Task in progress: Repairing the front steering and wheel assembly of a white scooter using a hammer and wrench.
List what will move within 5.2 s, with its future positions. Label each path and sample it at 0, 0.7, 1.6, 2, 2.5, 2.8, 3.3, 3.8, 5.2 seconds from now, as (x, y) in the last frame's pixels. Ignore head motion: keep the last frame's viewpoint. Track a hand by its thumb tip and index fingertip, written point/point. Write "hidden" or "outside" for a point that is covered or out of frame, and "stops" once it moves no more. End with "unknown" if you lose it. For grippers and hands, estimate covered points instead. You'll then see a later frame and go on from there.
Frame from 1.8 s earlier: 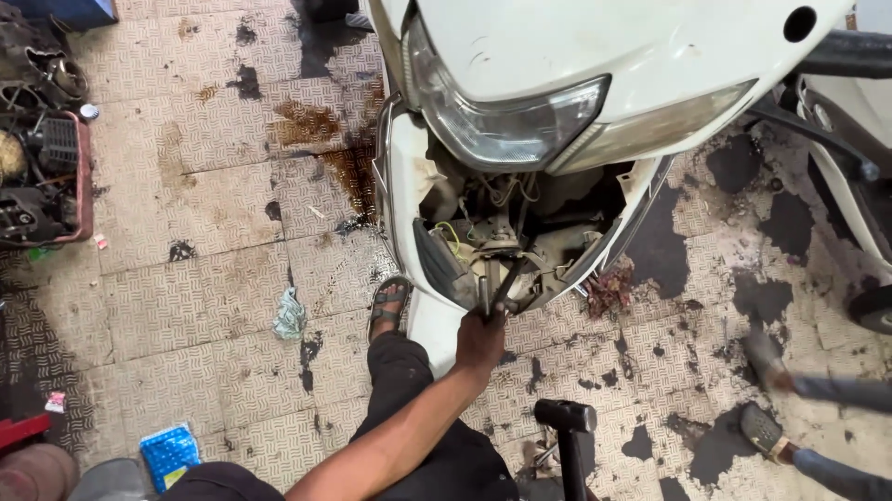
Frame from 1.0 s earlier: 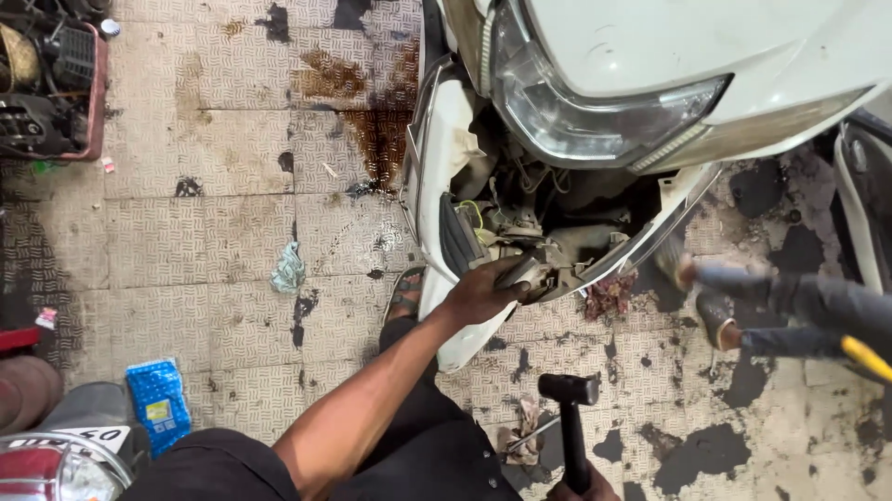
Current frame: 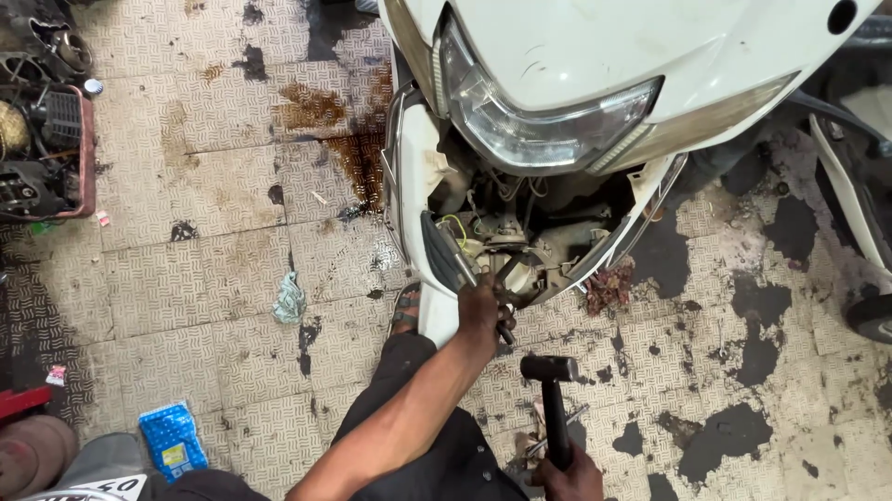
black-handled hammer: (552, 392) (545, 388) (563, 359) (560, 373) (571, 363) (570, 357) (561, 345) (572, 361) (558, 348)
T-handle socket wrench: (486, 288) (493, 287) (495, 272) (512, 258) (516, 267) (515, 270) (493, 286) (503, 289) (519, 259)
left hand: (487, 270)/(496, 285) (494, 276)/(503, 294) (498, 274)/(490, 264) (517, 268)/(509, 276) (508, 289)/(513, 271) (513, 290)/(515, 272) (495, 282)/(499, 301) (504, 278)/(510, 287) (515, 279)/(507, 282)
right hand: (545, 463)/(550, 449) (544, 459)/(546, 445) (554, 431)/(561, 423) (558, 442)/(562, 427) (557, 423)/(565, 421) (563, 423)/(568, 409) (555, 411)/(557, 407) (560, 426)/(563, 420) (548, 416)/(552, 410)

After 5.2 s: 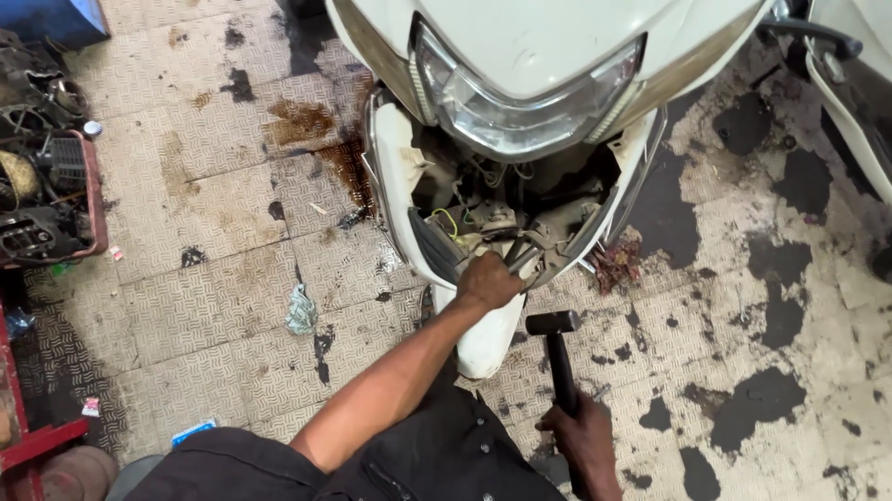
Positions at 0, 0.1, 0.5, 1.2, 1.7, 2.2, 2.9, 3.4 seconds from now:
black-handled hammer: (556, 348) (560, 350) (584, 302) (810, 296) (587, 322) (569, 367) (564, 319) (571, 300)
T-handle socket wrench: (514, 260) (513, 263) (520, 268) (524, 273) (530, 267) (520, 264) (514, 280) (520, 283)
left hand: (511, 280)/(504, 283) (508, 286)/(499, 288) (515, 291)/(505, 293) (517, 297)/(511, 265) (506, 294)/(488, 288) (533, 283)/(519, 298) (499, 301)/(493, 295) (499, 298)/(499, 287)
right hand: (547, 417)/(551, 410) (554, 411)/(555, 406) (570, 366)/(577, 352) (707, 329)/(724, 324) (566, 383)/(569, 385) (556, 425)/(558, 426) (549, 387)/(553, 380) (540, 347)/(544, 342)

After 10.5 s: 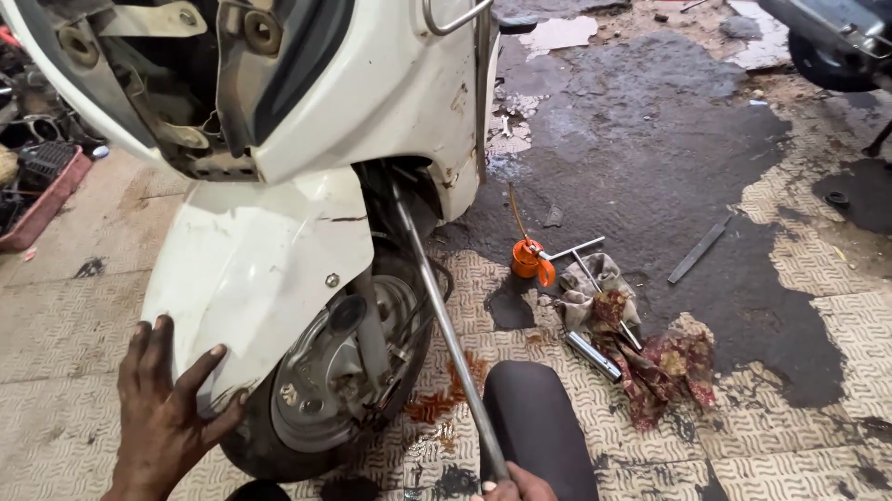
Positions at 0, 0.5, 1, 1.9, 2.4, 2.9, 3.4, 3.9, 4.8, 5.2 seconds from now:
long steel rod: (449, 334) (518, 287) (419, 343) (364, 338) (430, 347) (393, 348) (354, 350) (317, 325) (335, 347) (357, 339)
scooter front wheel with white fender: (286, 313) (250, 342) (250, 342) (250, 342) (249, 364) (260, 354) (245, 360) stops
left hand: (245, 405)/(217, 349) (346, 407)/(314, 364) (403, 306)/(428, 296) (361, 306)/(394, 308) (361, 327)/(382, 351) (373, 332)/(386, 343) (336, 391)/(359, 386) (210, 458)/(240, 440) outside/(205, 475) (111, 289)/(129, 274)
right hand: (516, 477)/(510, 469) (576, 441)/(587, 434) (439, 500)/(424, 489) (323, 467)/(325, 484) (445, 478)/(442, 494) unknown

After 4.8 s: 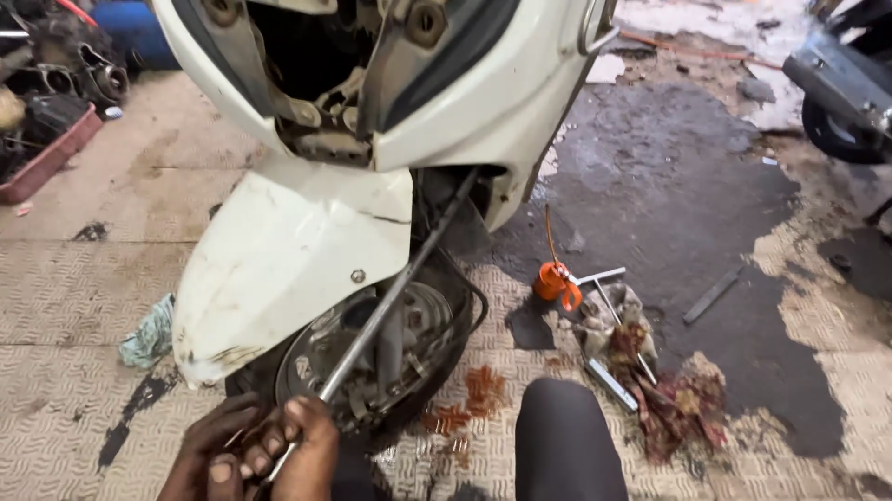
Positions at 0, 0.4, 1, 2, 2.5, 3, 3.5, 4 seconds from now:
long steel rod: (387, 306) (404, 304) (403, 296) (389, 281) (383, 288) (381, 279) (396, 263) (399, 262)
scooter front wheel with white fender: (315, 303) (315, 303) (342, 290) (336, 281) (334, 277) (336, 275) (333, 278) (349, 280)
left hand: (230, 446)/(248, 414) (201, 207)/(203, 198) (266, 189)/(253, 184) (418, 275)/(391, 269) (412, 276)/(403, 278) (411, 274)/(395, 263) (249, 162)/(272, 183) (253, 164)/(275, 192)
right hand: (302, 397)/(298, 431) (299, 418)/(301, 427) (297, 402)/(304, 414) (318, 323)/(314, 372) (301, 334)/(304, 374) (294, 333)/(290, 368) (292, 325)/(277, 337) (282, 321)/(287, 354)

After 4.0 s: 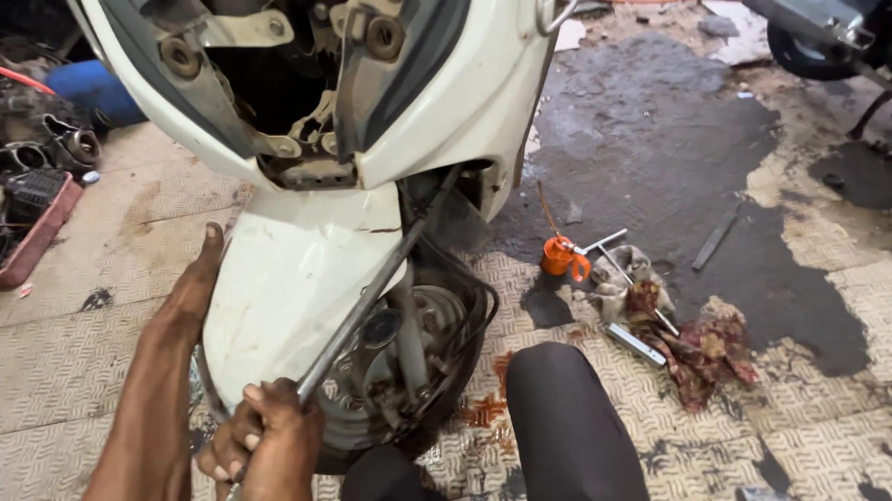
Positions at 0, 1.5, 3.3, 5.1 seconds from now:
long steel rod: (368, 298) (497, 302) (395, 306) hidden
scooter front wheel with white fender: (328, 320) (311, 306) (311, 327) (305, 296)
left hand: (210, 225)/(244, 245) (191, 228)/(207, 254) (399, 364)/(413, 376) (235, 224)/(248, 228)
right hand: (256, 381)/(267, 413) (521, 420)/(505, 403) (327, 454)/(332, 448) unknown

